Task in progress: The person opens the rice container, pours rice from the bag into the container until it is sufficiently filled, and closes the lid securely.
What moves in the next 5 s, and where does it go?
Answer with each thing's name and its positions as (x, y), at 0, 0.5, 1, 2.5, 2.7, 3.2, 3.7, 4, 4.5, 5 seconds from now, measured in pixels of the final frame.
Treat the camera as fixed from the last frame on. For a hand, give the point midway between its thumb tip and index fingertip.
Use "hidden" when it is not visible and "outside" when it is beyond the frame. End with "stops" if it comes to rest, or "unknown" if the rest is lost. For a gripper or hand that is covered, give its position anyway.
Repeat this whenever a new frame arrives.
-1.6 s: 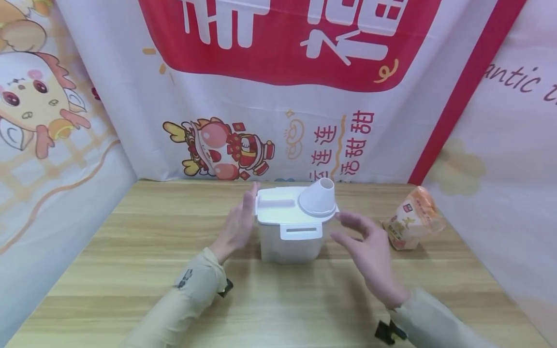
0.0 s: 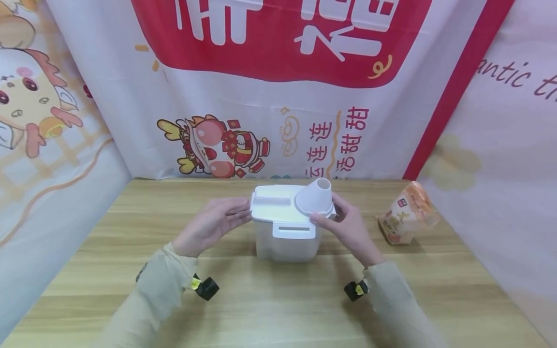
left hand: (246, 202) (249, 204) (249, 203) (248, 204) (247, 203) (248, 203) (248, 204) (247, 203) (247, 199) (258, 201)

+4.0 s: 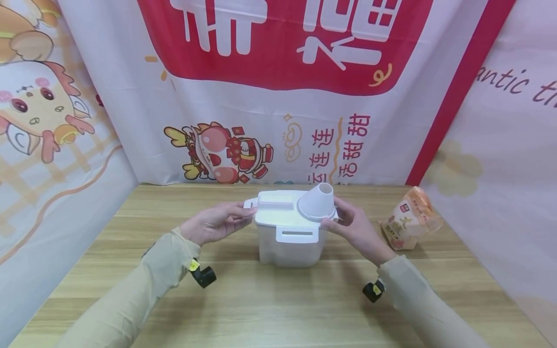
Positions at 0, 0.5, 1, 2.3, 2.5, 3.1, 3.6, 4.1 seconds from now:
right hand: (318, 207) (318, 206) (318, 206) (331, 205) (334, 209) (329, 206) stops

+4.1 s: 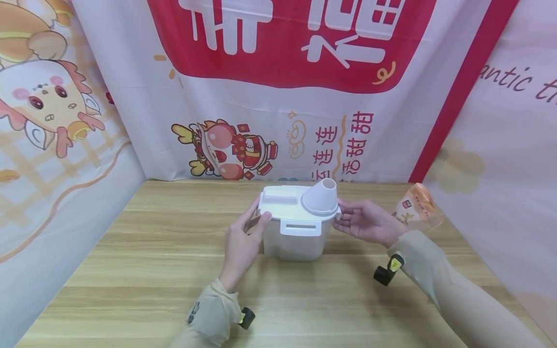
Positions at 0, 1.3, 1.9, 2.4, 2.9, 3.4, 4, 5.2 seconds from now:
right hand: (331, 202) (331, 202) (332, 200) (333, 202) (326, 217) (322, 225) stops

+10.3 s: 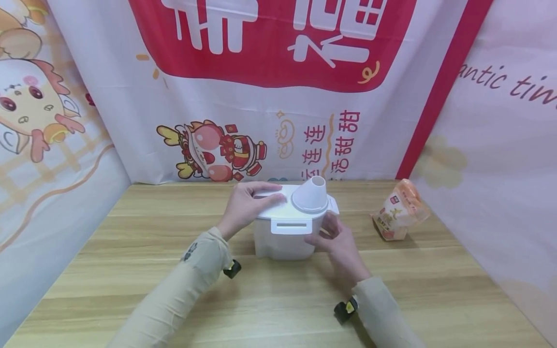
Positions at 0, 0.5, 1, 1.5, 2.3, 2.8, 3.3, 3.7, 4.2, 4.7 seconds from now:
white lid with funnel spout: (289, 202) (289, 202) (289, 202) (290, 196) (264, 179) (220, 178) (201, 196) (205, 207) (208, 217) (210, 222)
left hand: (278, 192) (278, 191) (279, 191) (277, 185) (248, 170) (205, 169) (188, 188) (194, 199) (196, 207) (199, 213)

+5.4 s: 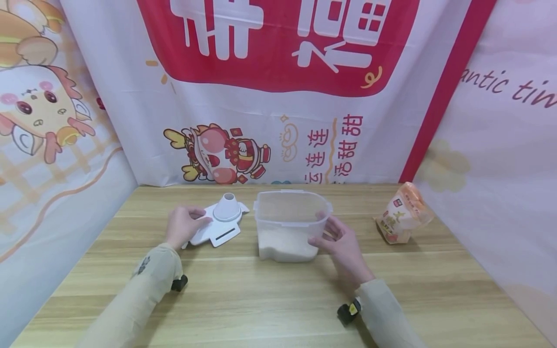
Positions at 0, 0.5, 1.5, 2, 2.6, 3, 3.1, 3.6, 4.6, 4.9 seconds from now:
left hand: (204, 215) (204, 215) (246, 225) (259, 230) (259, 220) stops
right hand: (310, 226) (310, 226) (309, 225) (310, 225) (310, 225) (309, 225) (310, 226) (310, 227) (311, 227) (321, 227)

